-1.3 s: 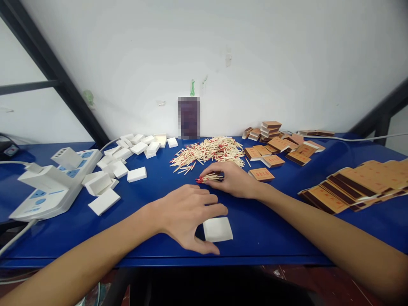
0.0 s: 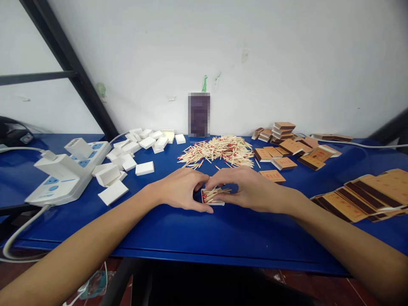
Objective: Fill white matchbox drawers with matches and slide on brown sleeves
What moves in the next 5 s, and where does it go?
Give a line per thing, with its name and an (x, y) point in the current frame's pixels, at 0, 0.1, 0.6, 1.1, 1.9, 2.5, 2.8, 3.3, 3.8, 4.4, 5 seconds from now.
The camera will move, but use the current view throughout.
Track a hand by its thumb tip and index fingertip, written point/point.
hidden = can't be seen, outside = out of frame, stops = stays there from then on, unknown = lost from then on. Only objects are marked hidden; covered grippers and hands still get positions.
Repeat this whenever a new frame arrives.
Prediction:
left hand: (215, 214)/(200, 194) (215, 209)/(203, 193) (207, 194)/(211, 195) (209, 187)/(218, 186) (207, 192)/(209, 190) (208, 200)/(210, 195) (214, 211)/(213, 198) (215, 216)/(212, 198) (214, 209)/(212, 194) (215, 206)/(218, 198) (216, 203)/(219, 197)
right hand: (214, 197)/(206, 193) (221, 190)/(213, 185) (229, 201)/(223, 190) (230, 202)/(225, 193) (224, 194)/(220, 189) (228, 202)/(226, 201) (228, 202)/(230, 201) (227, 200)/(225, 200) (227, 195)/(226, 194) (228, 194)/(222, 193) (230, 202)/(227, 197)

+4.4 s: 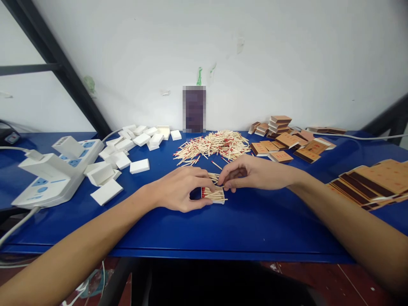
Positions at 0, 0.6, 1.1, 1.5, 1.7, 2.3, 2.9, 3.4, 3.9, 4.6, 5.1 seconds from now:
small bunch of red-tipped matches: hidden hidden (215, 181) (212, 178) (212, 178) (214, 177) (213, 176) (206, 174) (211, 172) (218, 169) (210, 187)
left hand: (212, 203)/(215, 195) (213, 200)/(216, 193) (214, 195)/(216, 182) (204, 178)/(204, 173) (206, 181)/(206, 175) (208, 176)/(205, 175) (207, 176)/(207, 177) (205, 167)/(206, 170) (212, 186)/(225, 186) (211, 203)/(204, 189) (210, 201)/(200, 185)
right hand: (224, 190)/(218, 189) (226, 198)/(223, 193) (220, 165)/(224, 167) (213, 179)/(207, 174) (215, 182)/(206, 177) (215, 177)/(208, 177) (216, 180)/(209, 178) (215, 175)/(208, 176) (214, 174)/(209, 176) (226, 171)/(222, 174) (218, 187)/(216, 191)

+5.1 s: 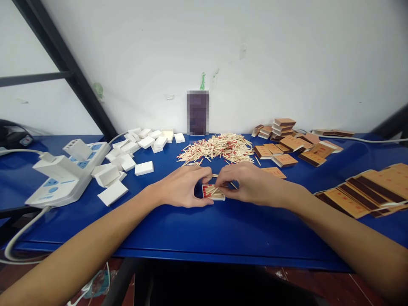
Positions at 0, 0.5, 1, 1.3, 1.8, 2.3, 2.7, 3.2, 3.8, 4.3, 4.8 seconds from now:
few red-tipped matches: hidden (219, 176) (220, 176) (216, 175) (213, 175) (215, 174) (219, 178) (222, 177) (224, 179) (224, 177) (222, 185)
left hand: (214, 203)/(204, 187) (215, 203)/(217, 186) (216, 189)/(219, 177) (212, 186)/(214, 189) (199, 176)/(218, 184) (197, 179)/(200, 182) (198, 180)/(204, 184) (204, 176)/(202, 179) (215, 206)/(221, 187) (215, 195)/(213, 178) (220, 197)/(216, 187)
right hand: (221, 189)/(219, 193) (228, 180)/(229, 183) (232, 177)/(235, 181) (219, 174)/(221, 177) (219, 174)/(217, 177) (222, 174)/(221, 175) (230, 182)/(230, 181) (230, 181)/(230, 178) (231, 184)/(234, 184) (236, 181)/(240, 182) (227, 191)/(233, 190)

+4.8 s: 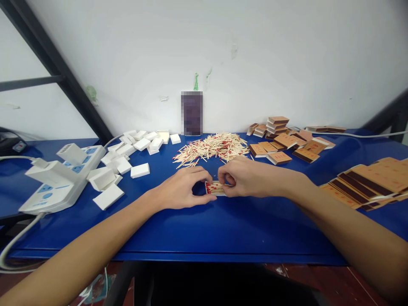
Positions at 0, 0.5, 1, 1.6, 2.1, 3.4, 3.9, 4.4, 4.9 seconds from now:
left hand: (215, 197)/(211, 187) (212, 193)/(213, 186) (212, 194)/(216, 185) (209, 192)/(216, 182) (206, 193)/(217, 186) (209, 194)/(219, 191) (210, 195)/(219, 193) (208, 194)/(218, 187) (208, 192)/(217, 182)
right hand: (222, 190)/(228, 190) (227, 187)/(231, 186) (223, 184)/(226, 186) (222, 183)/(221, 179) (218, 191)/(217, 184) (220, 184)/(223, 185) (222, 184)/(222, 184) (231, 161)/(235, 167) (266, 179)/(261, 173)

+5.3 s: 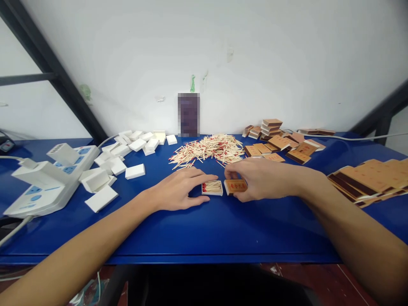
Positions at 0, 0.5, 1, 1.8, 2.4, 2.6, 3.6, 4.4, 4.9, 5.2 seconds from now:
white matchbox drawer: (212, 189) (213, 186) (213, 179) (210, 178) (202, 172) (199, 174) hidden hidden hidden hidden
brown matchbox sleeve: (236, 186) (230, 183) (228, 178) (220, 176) (214, 173) (210, 175) (237, 182) hidden hidden hidden
white matchbox drawer: (135, 171) (135, 171) (135, 171) (135, 171) (135, 171) (135, 171) (135, 171) (136, 172) (136, 173) (182, 172)
left hand: (208, 198)/(217, 180) (206, 190)/(219, 183) (203, 186)/(214, 177) (204, 184)/(216, 173) (204, 174)/(207, 165) (201, 171)/(205, 164) (202, 172)/(207, 174) (173, 152)/(174, 151) (143, 176)/(146, 166) (178, 179)/(181, 166)
right hand: (238, 196)/(235, 185) (229, 194)/(226, 184) (224, 188)/(223, 179) (215, 184)/(213, 175) (212, 183)/(206, 171) (210, 183)/(200, 167) (235, 189)/(227, 174) (263, 170)/(260, 159) (250, 178)/(251, 181) (237, 165)/(238, 166)

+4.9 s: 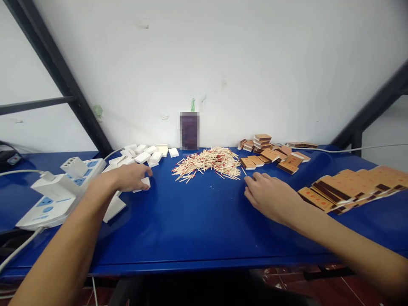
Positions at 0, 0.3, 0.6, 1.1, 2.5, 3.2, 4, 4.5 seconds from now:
white matchbox drawer: (143, 184) (188, 182) (211, 211) (209, 213) stops
left hand: (149, 187)/(151, 178) (185, 188)/(186, 177) (206, 219)/(205, 208) (196, 189)/(204, 190) (195, 187)/(202, 181) (197, 198)/(198, 199) (205, 196)/(203, 197) (199, 197)/(200, 196)
right hand: (247, 188)/(249, 191) (235, 175)/(236, 177) (229, 177)/(231, 182) (211, 194)/(208, 199) (214, 195)/(212, 199) stops

